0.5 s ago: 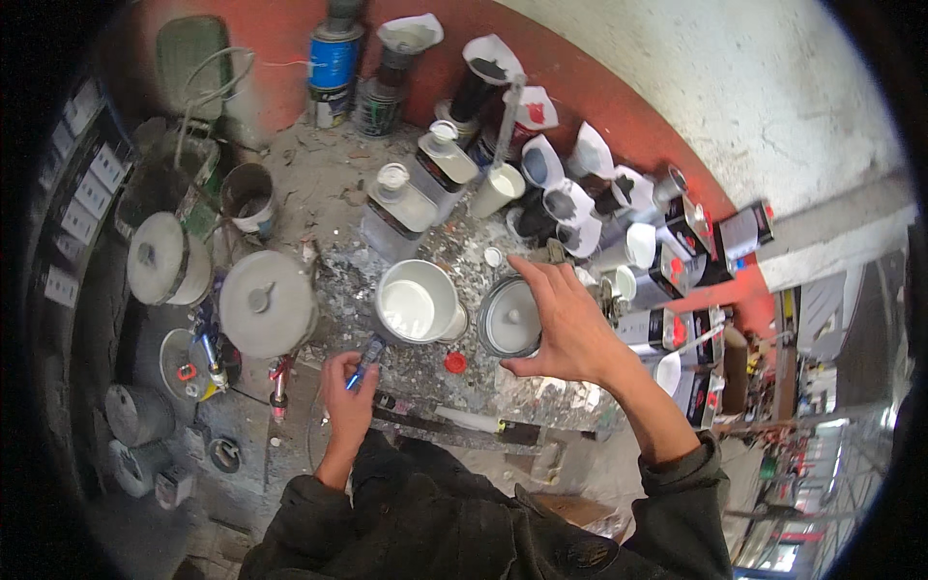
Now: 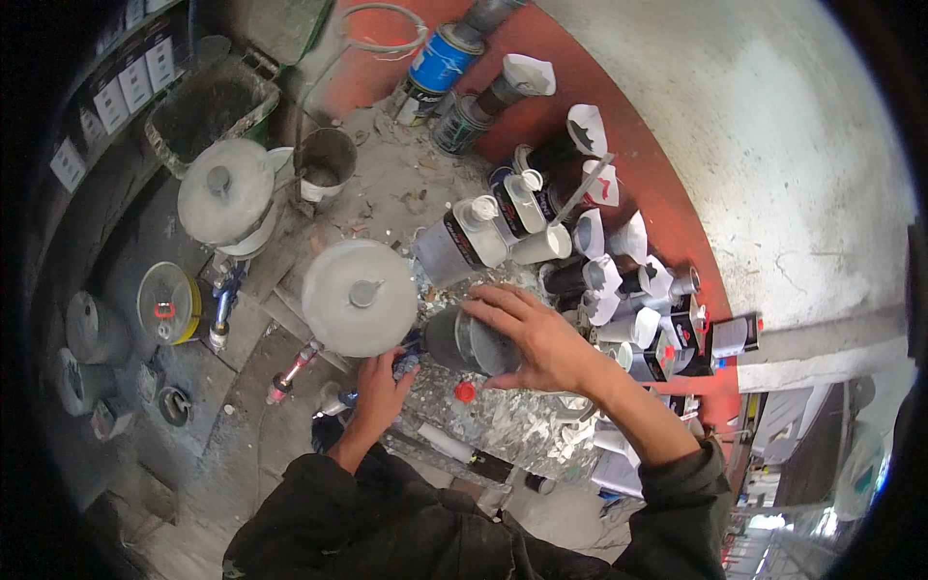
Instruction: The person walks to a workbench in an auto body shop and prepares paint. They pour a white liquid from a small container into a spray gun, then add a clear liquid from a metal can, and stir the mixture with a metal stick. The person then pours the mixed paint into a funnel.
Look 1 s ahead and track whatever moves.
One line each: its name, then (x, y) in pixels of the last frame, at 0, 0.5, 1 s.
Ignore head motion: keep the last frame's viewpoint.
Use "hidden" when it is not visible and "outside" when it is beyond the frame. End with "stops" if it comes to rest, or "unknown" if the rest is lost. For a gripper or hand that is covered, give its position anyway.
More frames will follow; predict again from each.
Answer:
blue spray gun with paint cup: (435, 342) (450, 347) (454, 350)

